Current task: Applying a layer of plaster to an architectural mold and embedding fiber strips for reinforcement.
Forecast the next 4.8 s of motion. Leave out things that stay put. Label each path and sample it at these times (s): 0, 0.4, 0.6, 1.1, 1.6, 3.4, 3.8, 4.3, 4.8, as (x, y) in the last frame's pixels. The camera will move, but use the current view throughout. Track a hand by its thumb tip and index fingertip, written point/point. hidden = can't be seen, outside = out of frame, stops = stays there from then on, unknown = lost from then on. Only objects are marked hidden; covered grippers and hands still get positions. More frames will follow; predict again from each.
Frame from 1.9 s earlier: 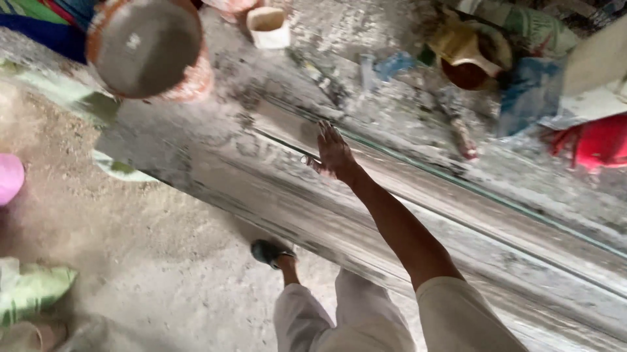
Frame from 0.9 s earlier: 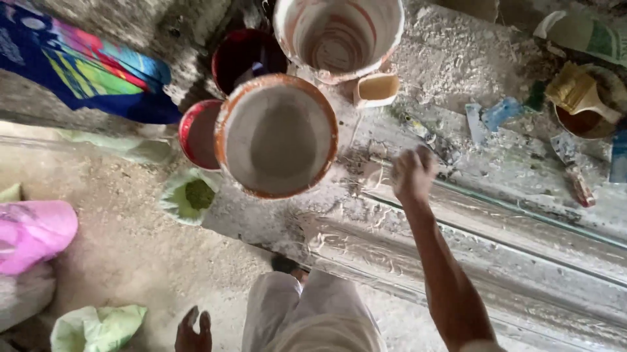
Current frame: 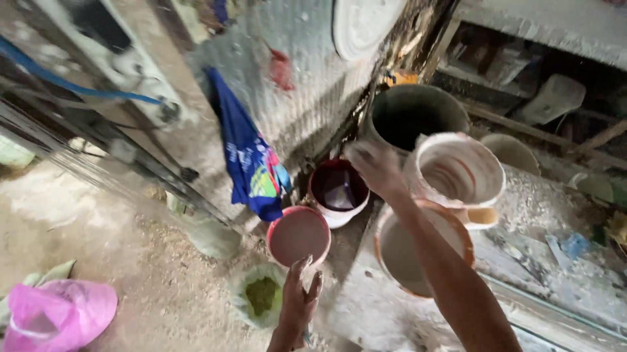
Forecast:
thin red string loop: hidden hidden hidden (313, 50) hidden outside outside hidden hidden
thin red string loop: hidden hidden hidden (320, 47) hidden hidden (491, 263) stops
left hand: (317, 276)/(307, 259) (268, 278)/(262, 265) (267, 280)/(262, 268) (284, 270)/(280, 256) (281, 255)/(279, 242) outside outside (420, 347)/(419, 348) (405, 337)/(403, 336)
right hand: (352, 153)/(350, 151) (278, 87)/(284, 88) (291, 85)/(290, 87) (318, 72)/(308, 81) (320, 222)/(322, 229) outside/(458, 343) outside (418, 349)/(418, 331) (405, 342)/(410, 327)

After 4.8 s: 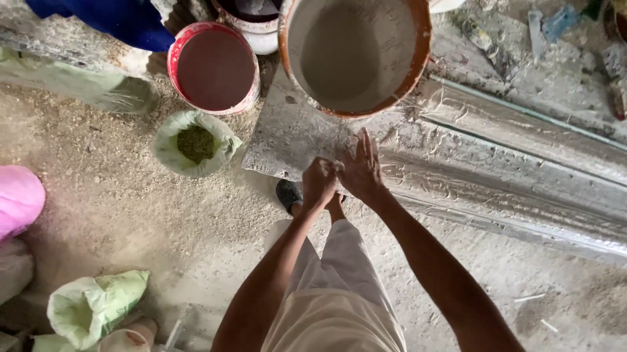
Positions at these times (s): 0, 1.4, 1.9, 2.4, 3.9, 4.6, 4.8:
left hand: (337, 166)/(337, 165) (361, 163)/(345, 155) (353, 164)/(343, 155) (357, 176)/(349, 159) (349, 170)/(345, 154) (355, 176)/(348, 156) (357, 177)/(350, 158)
right hand: (340, 169)/(346, 154) (356, 193)/(369, 173) (348, 195)/(364, 167) (363, 189)/(383, 172) (370, 194)/(381, 186) (394, 172)/(399, 177) (443, 176)/(456, 177)

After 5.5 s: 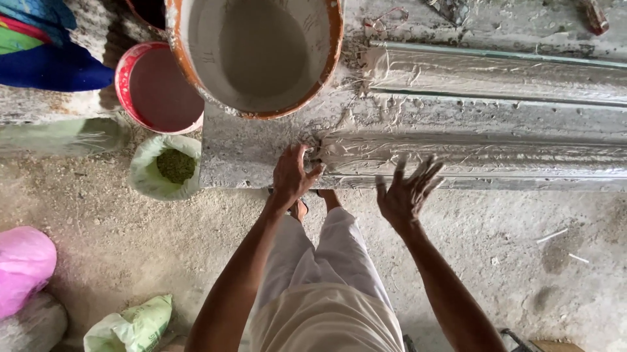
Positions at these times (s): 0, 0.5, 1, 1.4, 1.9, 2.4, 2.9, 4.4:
thin red string loop: (386, 18) (386, 18) (386, 18) (370, 57) hidden hidden hidden hidden
left hand: (321, 168)/(309, 149) (310, 161)/(300, 143) (345, 123)/(334, 100) (364, 63)/(343, 35) (374, 43)/(366, 50) (353, 69)/(349, 69) (341, 58)/(336, 51) (359, 76)/(347, 58)
right hand: (376, 176)/(398, 152) (405, 168)/(423, 147) (402, 26)/(401, 19) (379, 56)/(377, 50) (359, 70)/(366, 54) (357, 70)/(355, 57) (374, 57)/(379, 60) (370, 106)/(381, 72)

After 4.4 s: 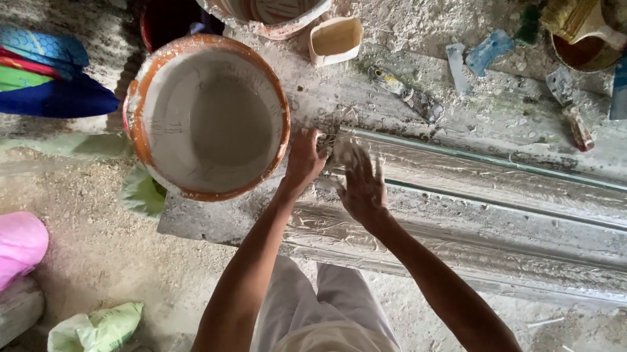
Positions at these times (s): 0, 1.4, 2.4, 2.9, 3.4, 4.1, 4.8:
pale blue plastic scraper: (458, 68) (458, 68) (457, 65) (413, 125) (343, 169) (339, 156) (464, 181)
left hand: (330, 151)/(320, 133) (331, 156)/(319, 133) (298, 194)/(289, 175) (336, 207)/(331, 188) (333, 200)/(330, 189) (334, 177)/(332, 170) (446, 195)/(444, 191)
right hand: (334, 183)/(346, 155) (434, 155)/(432, 172) (449, 88)/(469, 80) (411, 154)/(401, 151) (350, 180)/(349, 170) (338, 135)/(337, 130) (465, 156)/(459, 148)

